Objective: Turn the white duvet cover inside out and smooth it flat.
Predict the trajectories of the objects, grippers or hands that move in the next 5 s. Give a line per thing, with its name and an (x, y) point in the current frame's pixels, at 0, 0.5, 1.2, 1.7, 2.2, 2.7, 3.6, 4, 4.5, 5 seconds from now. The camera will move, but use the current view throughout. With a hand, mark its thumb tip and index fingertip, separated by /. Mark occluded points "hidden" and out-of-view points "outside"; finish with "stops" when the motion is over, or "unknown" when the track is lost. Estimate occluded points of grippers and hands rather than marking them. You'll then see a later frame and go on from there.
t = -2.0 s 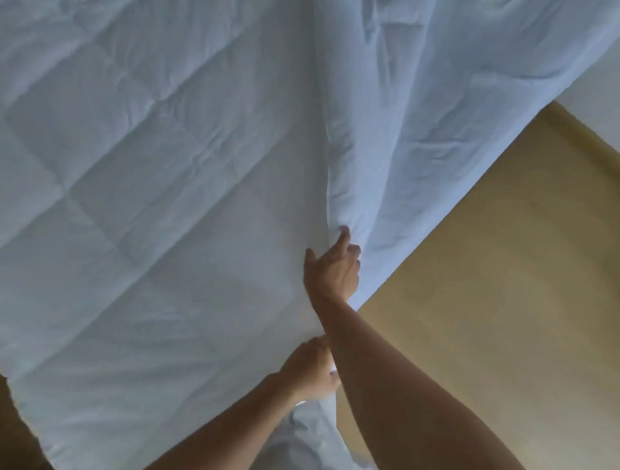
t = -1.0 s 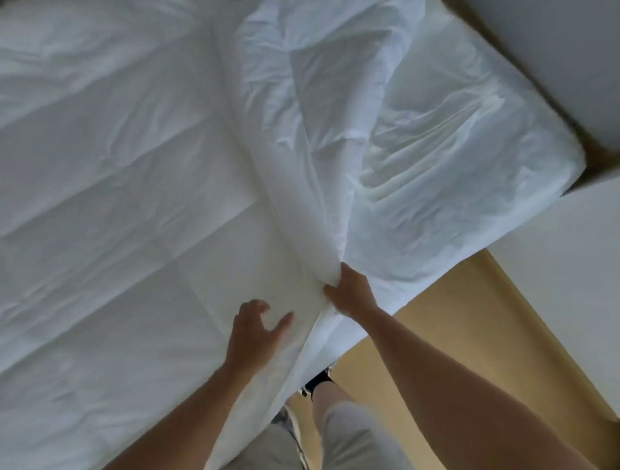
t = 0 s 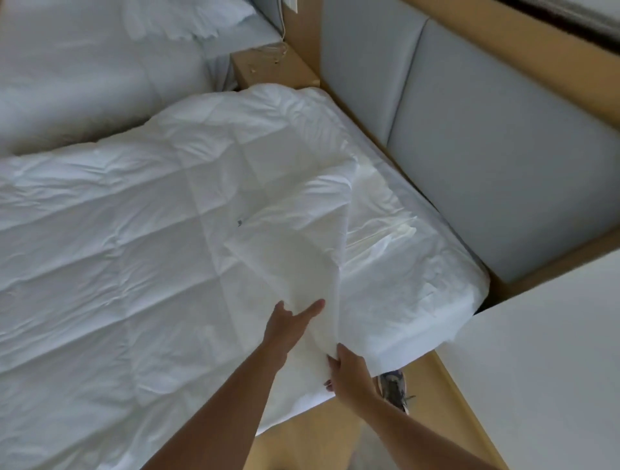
white quilted duvet: (145, 271) (243, 207) (246, 196) (228, 185) (232, 217) stops
off-white duvet cover with yellow lettering: (376, 213) (376, 213) (376, 213) (376, 213) (346, 197) (349, 181) (353, 177) (353, 174) (359, 123) (386, 166)
left hand: (323, 300)/(292, 304) (372, 288)/(363, 289) (395, 231)/(392, 204) (301, 259)/(305, 237) (293, 266)/(288, 250) (356, 205)/(339, 219) (354, 188)/(356, 187) (375, 171)/(367, 189) (401, 90)/(395, 122) (428, 68)/(430, 58)
right hand: (334, 357)/(332, 367) (382, 287)/(384, 260) (413, 286)/(412, 284) (382, 280)/(365, 271) (341, 247)/(335, 241) (398, 216)/(393, 211) (431, 218)/(432, 205) (421, 215)/(409, 211) (392, 137)/(410, 125) outside

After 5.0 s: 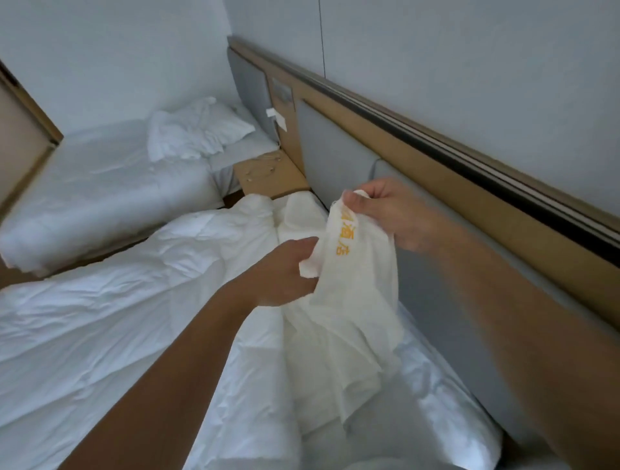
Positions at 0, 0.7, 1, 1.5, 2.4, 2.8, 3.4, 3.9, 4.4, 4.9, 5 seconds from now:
off-white duvet cover with yellow lettering: (339, 320) (327, 287) (335, 289) (337, 209) (392, 202) (360, 240) (344, 267) (339, 270) (348, 281) stops
left hand: (331, 275)/(335, 259) (322, 149)/(330, 153) (355, 251)/(359, 210) (365, 63)/(362, 80) (401, 36)/(408, 40) (363, 144)/(371, 136) (346, 168)/(354, 167) (355, 192)/(350, 190) (363, 244)/(366, 225) (367, 203)/(375, 194) (377, 203)/(380, 198)
right hand: (341, 198)/(343, 217) (342, 197)/(332, 197) (351, 159)/(341, 172) (393, 63)/(383, 69) outside (376, 100)/(356, 113) (353, 155)/(347, 160) (375, 254)/(347, 239) (366, 195)/(356, 192) (362, 261)/(349, 241) (357, 239)/(348, 231)

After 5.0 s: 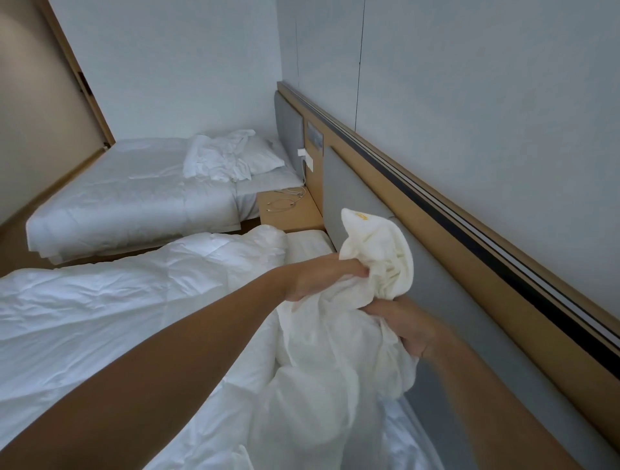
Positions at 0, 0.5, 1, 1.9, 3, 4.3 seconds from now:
off-white duvet cover with yellow lettering: (334, 344) (337, 355) (335, 347) (349, 285) (375, 273) (366, 107)
left hand: (372, 267)/(377, 261) (349, 327)/(368, 315) (352, 275)/(359, 264) (356, 220)/(361, 211) (387, 191)/(390, 184) outside
right hand: (345, 300)/(340, 288) (367, 274)/(360, 276) (358, 283)/(338, 290) (386, 175)/(375, 169) (443, 153)/(432, 138) outside

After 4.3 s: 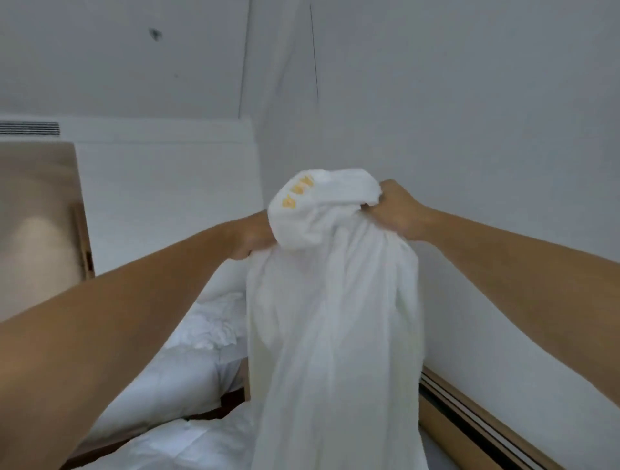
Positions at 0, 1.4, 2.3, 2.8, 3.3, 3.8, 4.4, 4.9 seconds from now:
off-white duvet cover with yellow lettering: (334, 325) outside outside outside outside outside outside outside
left hand: (311, 242)/(315, 233) (320, 384)/(335, 384) outside outside outside outside outside outside
right hand: (356, 215)/(361, 222) outside outside outside outside outside outside outside

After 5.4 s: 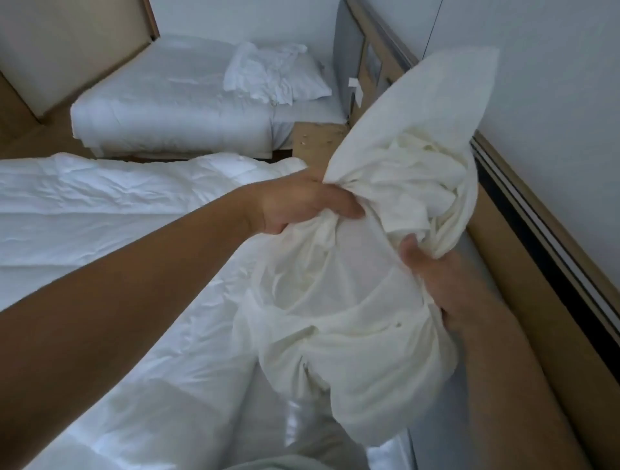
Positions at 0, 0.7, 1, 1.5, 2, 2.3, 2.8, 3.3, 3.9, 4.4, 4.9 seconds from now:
off-white duvet cover with yellow lettering: (363, 271) (345, 186) (316, 191) (311, 212) (321, 203) (301, 225) (308, 244) (295, 259) (296, 262) (312, 254) (307, 248)
left hand: (354, 223)/(372, 199) (323, 177)/(352, 159) (302, 121)/(331, 110) (306, 119)/(327, 95) (285, 169)/(327, 155) (321, 132)/(359, 105) (294, 208)/(331, 186) (272, 250)/(310, 234) (284, 210)/(315, 199) (270, 260)/(305, 241) (321, 175)/(353, 152)
right hand: (405, 253)/(387, 224) (356, 86)/(359, 72) (311, 116)/(298, 133) (304, 201)/(294, 167) (357, 130)/(344, 102) (275, 209)/(273, 183) (323, 235)/(326, 209) (320, 223)/(324, 199) (284, 284)/(285, 253) (340, 216)/(334, 179) (310, 261)/(299, 237)

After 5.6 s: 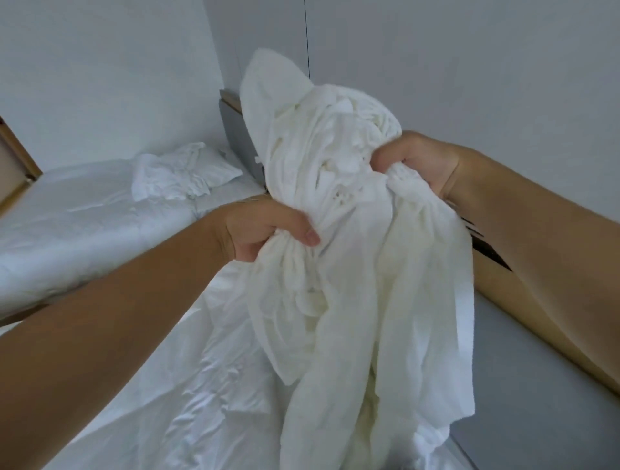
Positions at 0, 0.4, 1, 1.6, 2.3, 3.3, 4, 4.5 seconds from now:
off-white duvet cover with yellow lettering: (354, 257) (349, 260) (361, 267) (361, 270) (377, 310) (371, 304) (362, 329) (359, 330)
left hand: (309, 250)/(334, 241) (304, 180)/(330, 159) (334, 244)/(340, 229) (303, 234)/(332, 213) (348, 337)/(373, 312) (329, 299)/(364, 305) (319, 312)/(345, 305) (318, 274)/(343, 268)
right hand: (371, 178)/(338, 173) (385, 228)/(337, 229) (389, 161)/(354, 157) (400, 210)/(363, 213) (397, 246)/(365, 220) (389, 235)/(357, 212) (400, 303)/(358, 282) (380, 291)/(343, 273)

